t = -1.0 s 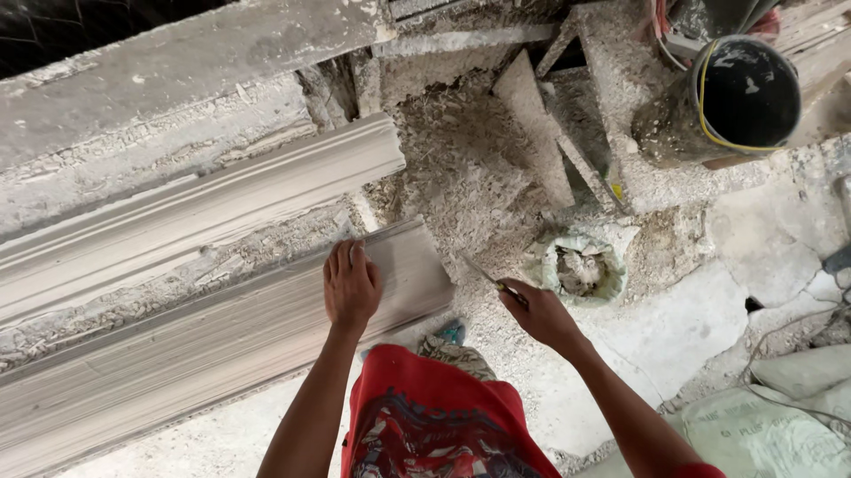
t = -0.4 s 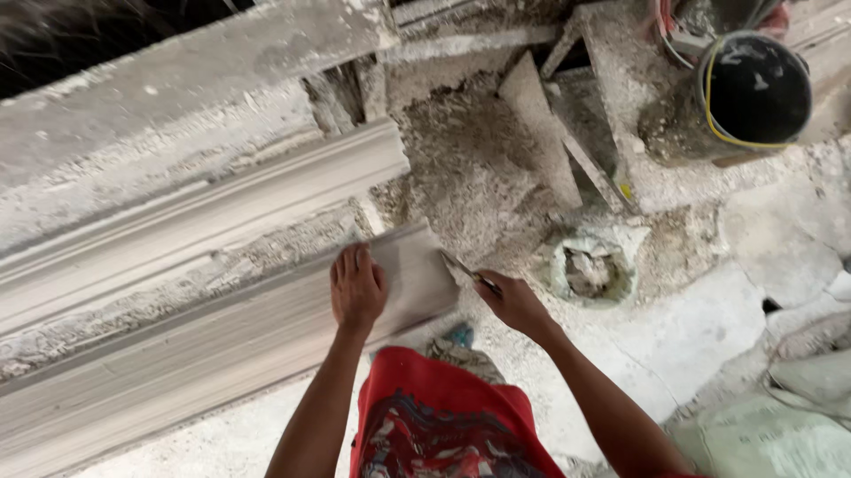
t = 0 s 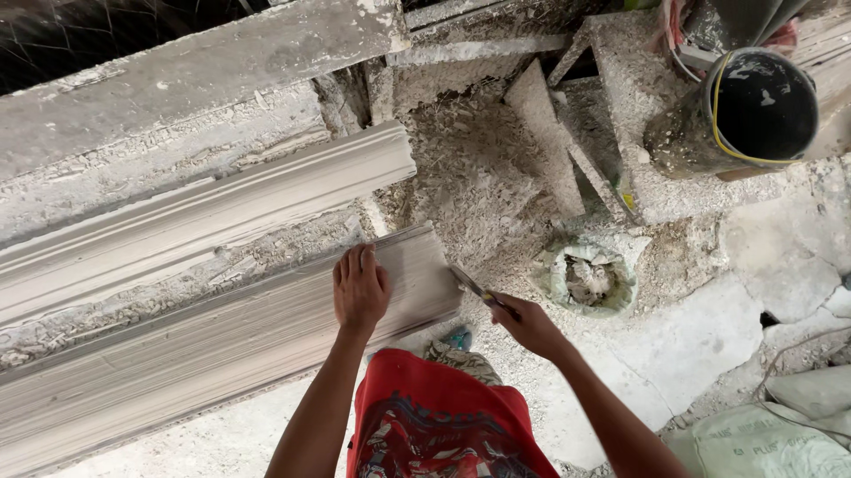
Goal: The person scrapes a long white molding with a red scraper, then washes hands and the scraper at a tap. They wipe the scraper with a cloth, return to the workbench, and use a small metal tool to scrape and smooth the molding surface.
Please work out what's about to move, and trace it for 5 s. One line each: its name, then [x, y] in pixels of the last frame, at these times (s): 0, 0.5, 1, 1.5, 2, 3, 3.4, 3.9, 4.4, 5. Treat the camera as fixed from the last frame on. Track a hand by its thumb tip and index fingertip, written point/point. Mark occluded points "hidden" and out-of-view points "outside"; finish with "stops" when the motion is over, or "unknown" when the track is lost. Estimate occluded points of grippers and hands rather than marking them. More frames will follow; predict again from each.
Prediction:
small metal scraper with dark handle: [484, 295] [472, 274] [489, 279] [472, 260] [475, 259] [496, 337] [485, 326] [503, 315] [491, 311] [492, 307]
right hand: [491, 310]/[485, 299] [484, 291]/[483, 279] [487, 286]/[485, 276] [485, 274]/[483, 267] [475, 269]/[473, 261] [503, 346]/[502, 333] [493, 342]/[493, 327] [501, 324]/[499, 311] [501, 324]/[499, 310] [499, 318]/[497, 303]

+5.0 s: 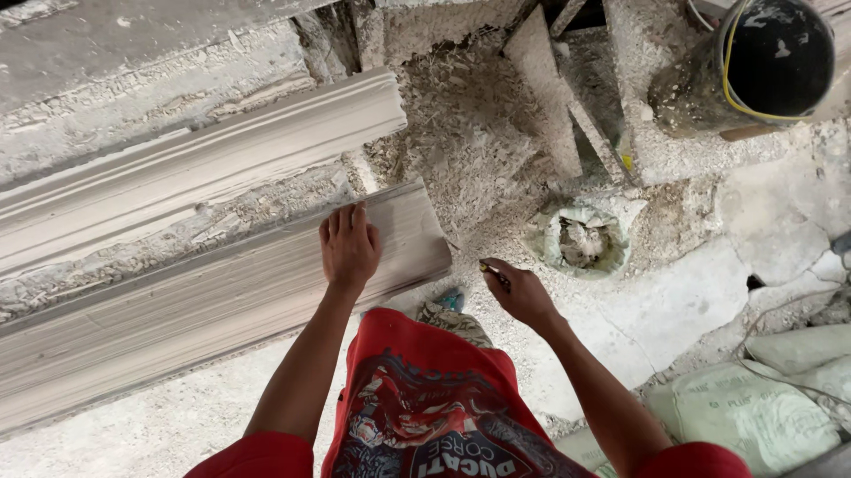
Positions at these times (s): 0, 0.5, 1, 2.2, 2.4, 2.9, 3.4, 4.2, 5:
small metal scraper with dark handle: [483, 266] [477, 241] [478, 226] [472, 169] [393, 234] outside outside outside outside
left hand: [368, 225]/[361, 204] [368, 225]/[361, 204] [368, 224]/[361, 203] [374, 207]/[367, 188] [368, 253]/[380, 238] outside/[116, 475] outside outside outside
right hand: [490, 276]/[488, 261] [481, 254]/[476, 240] [482, 237]/[482, 226] [475, 197]/[478, 189] [407, 257]/[408, 223] [179, 459]/[156, 439] outside outside outside

